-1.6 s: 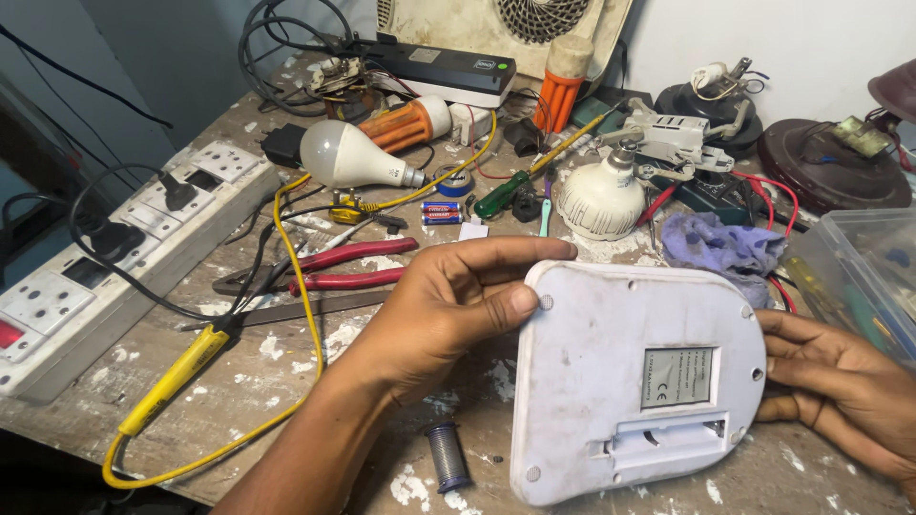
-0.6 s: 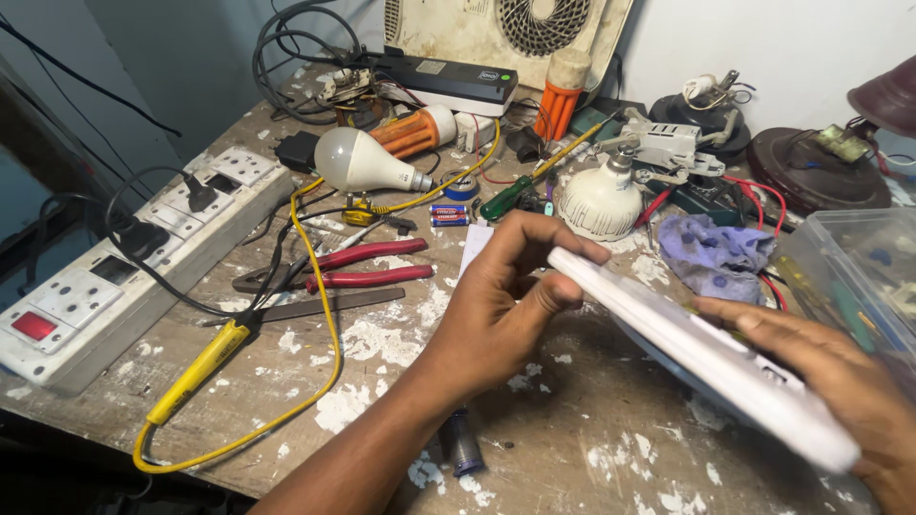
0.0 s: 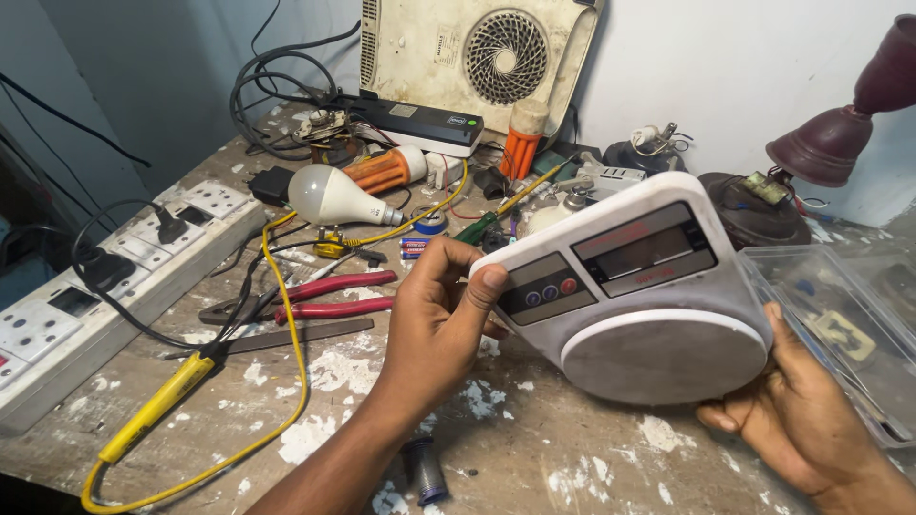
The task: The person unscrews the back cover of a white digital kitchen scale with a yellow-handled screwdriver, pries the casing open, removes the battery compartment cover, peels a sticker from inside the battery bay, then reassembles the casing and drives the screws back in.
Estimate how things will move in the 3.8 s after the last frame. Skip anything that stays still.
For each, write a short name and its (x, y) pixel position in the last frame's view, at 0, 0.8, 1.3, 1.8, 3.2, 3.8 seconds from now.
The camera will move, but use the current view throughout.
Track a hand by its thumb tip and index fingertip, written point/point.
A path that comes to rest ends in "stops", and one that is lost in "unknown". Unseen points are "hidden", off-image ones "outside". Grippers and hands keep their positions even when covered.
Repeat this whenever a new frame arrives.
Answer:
white digital kitchen scale: (637, 298) (632, 298) (623, 303) (605, 315) (534, 326) (534, 338)
left hand: (497, 271)/(490, 274) (494, 267)/(496, 278) (489, 263)/(493, 278) (467, 254)/(486, 226) (492, 276)/(460, 204) (503, 297)/(474, 208)
right hand: (780, 317)/(708, 318) (767, 320)/(691, 328) (764, 325)/(685, 338) (760, 383)/(696, 325) (610, 418)/(587, 349) (604, 427)/(587, 350)

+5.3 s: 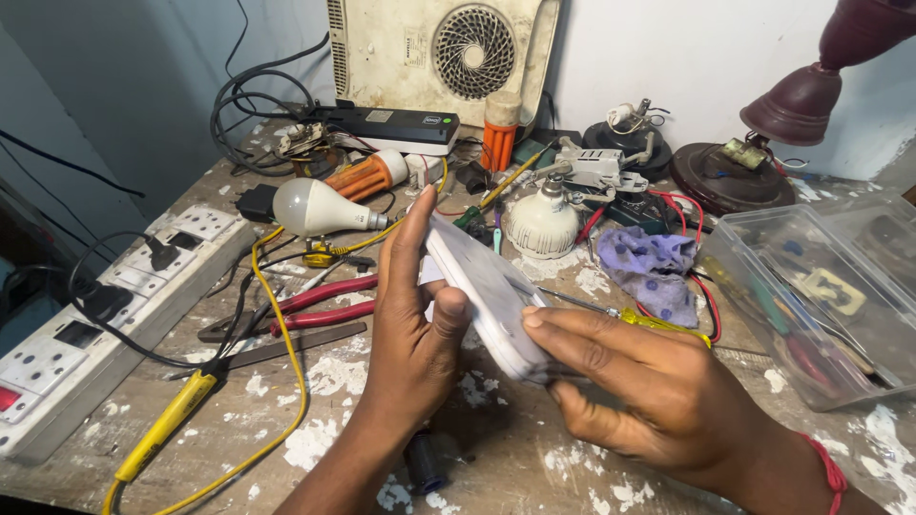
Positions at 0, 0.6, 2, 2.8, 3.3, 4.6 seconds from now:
left hand: (460, 295)/(424, 197) (489, 317)/(416, 192) (536, 371)/(410, 202) (542, 361)/(395, 203) (519, 349)/(389, 196) (522, 337)/(390, 202)
right hand: (564, 395)/(537, 326) (551, 380)/(529, 314) (560, 373)/(547, 311) (555, 358)/(545, 298) (557, 368)/(530, 317) (563, 358)/(540, 309)

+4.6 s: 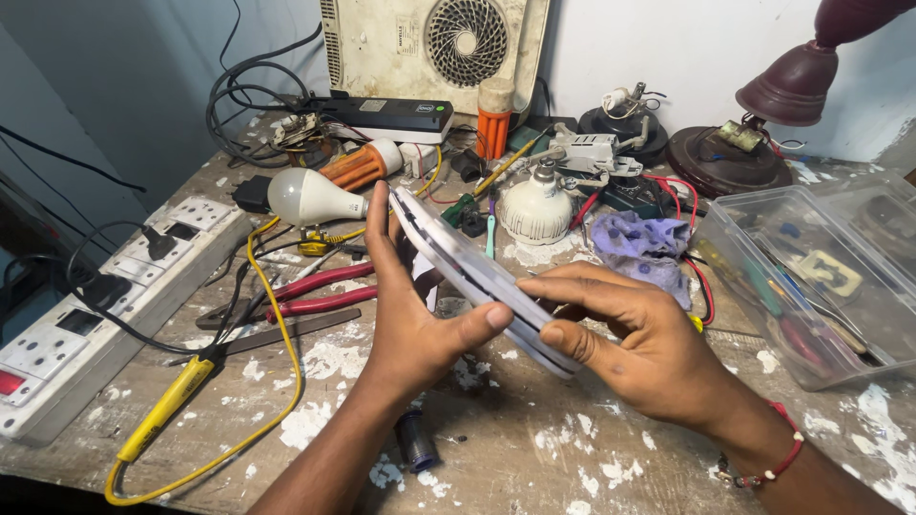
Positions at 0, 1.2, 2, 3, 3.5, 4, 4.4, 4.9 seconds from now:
white digital kitchen scale: (477, 282) (523, 304) (532, 355) (541, 335) (542, 324) (537, 330) (535, 341) (519, 346)
left hand: (503, 314)/(376, 186) (421, 238)/(420, 213) (438, 270)/(438, 246) (430, 264)/(438, 270) (430, 271)/(441, 282) (430, 270)/(439, 276) (438, 266)/(439, 251) (449, 269)/(438, 241)
right hand: (547, 336)/(525, 288) (619, 265)/(589, 264) (601, 305)/(576, 296) (612, 280)/(578, 281) (616, 265)/(577, 276) (610, 278)/(575, 280) (582, 314)/(571, 293) (517, 422)/(555, 297)

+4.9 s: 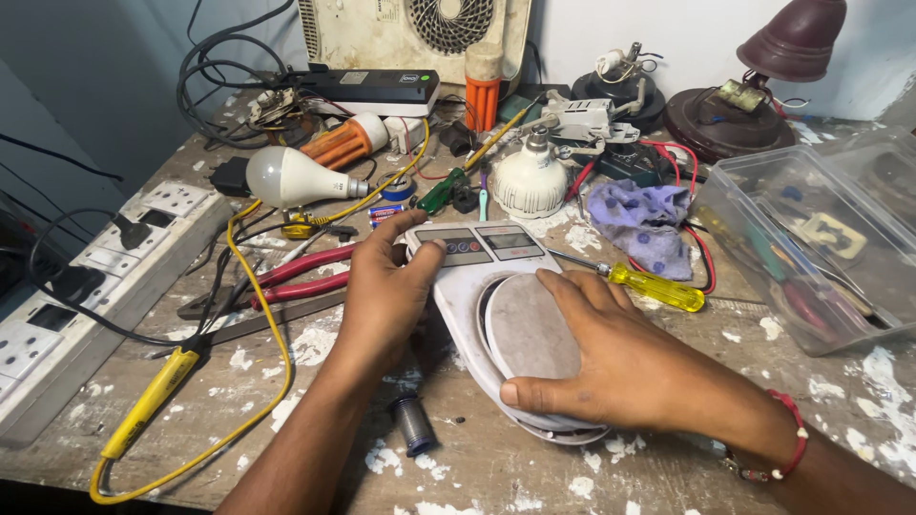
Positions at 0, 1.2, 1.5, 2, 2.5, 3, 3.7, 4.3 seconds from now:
white digital kitchen scale: (515, 322) (515, 318) (518, 314) (536, 313) (543, 312) (559, 321) (552, 320) (556, 311)
left hand: (440, 246)/(428, 217) (446, 234)/(428, 208) (465, 231)/(411, 188) (501, 292)/(436, 186) (496, 295)/(445, 223) (508, 321)/(451, 236) (516, 327)/(460, 243) (520, 328)/(461, 239)
right hand: (515, 399)/(551, 271) (541, 386)/(542, 267) (576, 351)/(539, 270) (597, 330)/(544, 273) (595, 325)/(548, 269) (598, 268)/(571, 244) (632, 384)/(565, 281) (657, 356)/(581, 269)

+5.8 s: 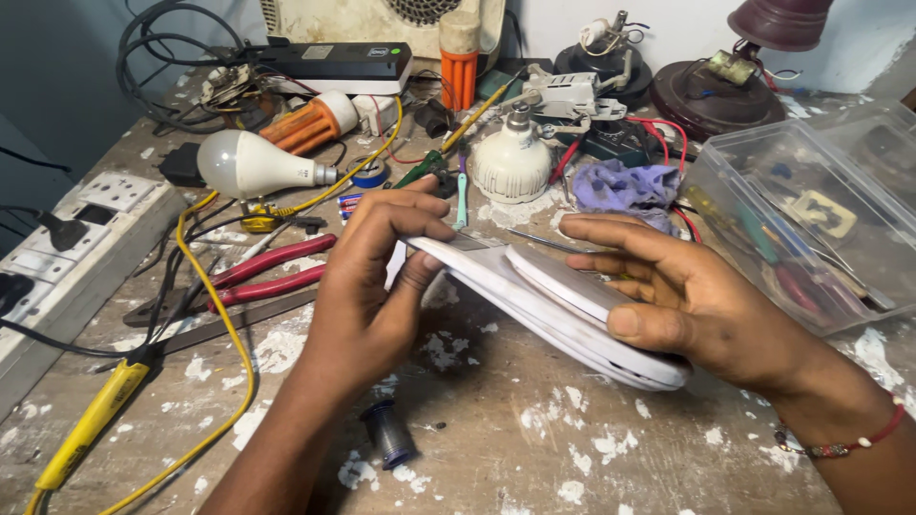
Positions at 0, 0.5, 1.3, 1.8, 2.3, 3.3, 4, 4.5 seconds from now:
white digital kitchen scale: (550, 303) (536, 306) (524, 291) (520, 289) (517, 292) stops
left hand: (440, 255)/(444, 236) (461, 281)/(427, 232) (393, 251)/(371, 213) (378, 266)/(366, 218) (378, 274)/(365, 222) (377, 271)/(367, 221) stops
right hand: (618, 321)/(570, 230) (605, 319)/(560, 245) (698, 314)/(626, 242) (702, 308)/(635, 252) (698, 316)/(631, 250) (693, 314)/(635, 255) (678, 325)/(630, 265) (678, 328)/(629, 263)

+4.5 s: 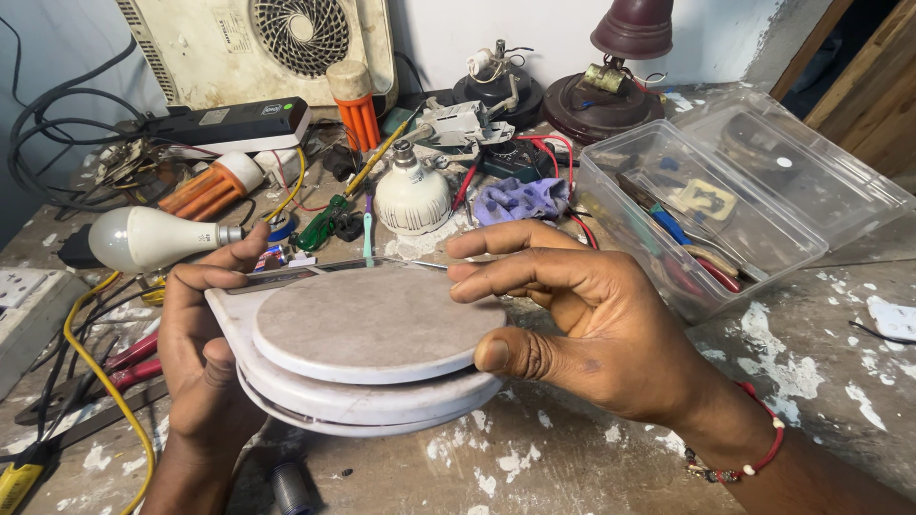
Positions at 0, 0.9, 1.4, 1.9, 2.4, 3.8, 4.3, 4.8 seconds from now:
white digital kitchen scale: (361, 343) (378, 326) (388, 300) (410, 289) (409, 292) (424, 292) (434, 307) (432, 312)
left hand: (220, 346)/(238, 279) (242, 322)/(256, 272) (259, 315)/(246, 265) (284, 309)/(247, 268) (288, 307)/(245, 270) (373, 325)/(284, 222) (373, 303)/(309, 230) (376, 294)/(330, 241)
right hand: (490, 358)/(459, 298) (501, 309)/(474, 286) (531, 279)/(492, 276) (566, 219)/(520, 221) (564, 217)/(518, 218) (573, 208)/(475, 225) (551, 199)/(468, 224) (536, 209)/(464, 228)

